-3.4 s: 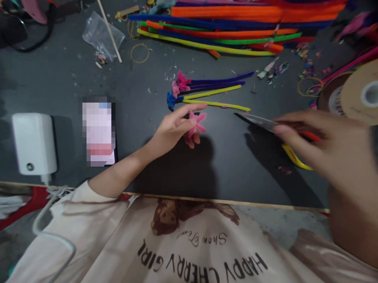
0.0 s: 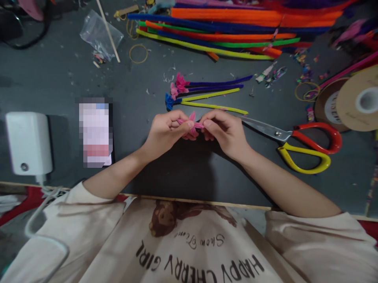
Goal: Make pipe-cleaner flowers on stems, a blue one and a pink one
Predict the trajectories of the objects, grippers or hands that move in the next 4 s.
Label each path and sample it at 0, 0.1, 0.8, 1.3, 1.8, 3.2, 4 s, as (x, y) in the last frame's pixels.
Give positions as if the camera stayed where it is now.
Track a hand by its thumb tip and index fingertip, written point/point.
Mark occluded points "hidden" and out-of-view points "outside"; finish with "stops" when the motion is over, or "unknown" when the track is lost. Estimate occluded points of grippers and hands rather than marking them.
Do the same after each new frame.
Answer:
left hand: (202, 121)/(191, 128) (202, 122)/(191, 129) (203, 121)/(193, 130) (197, 120)/(191, 127) (198, 124)/(192, 129) (195, 119)/(189, 126) (198, 126)/(191, 121)
right hand: (202, 120)/(200, 129) (204, 119)/(199, 129) (203, 119)/(202, 131) (201, 126)/(202, 122) (201, 123)/(201, 126) (198, 127)/(199, 134) (189, 138)/(197, 139)

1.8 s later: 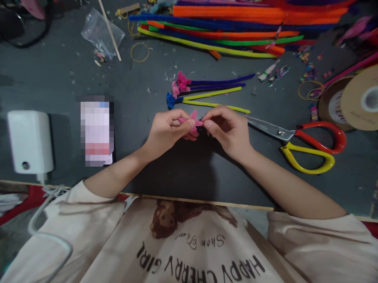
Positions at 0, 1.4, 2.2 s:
left hand: (200, 123)/(193, 128) (196, 118)/(190, 125) (200, 125)/(193, 120)
right hand: (202, 121)/(203, 125) (200, 126)/(200, 133) (190, 137)/(198, 138)

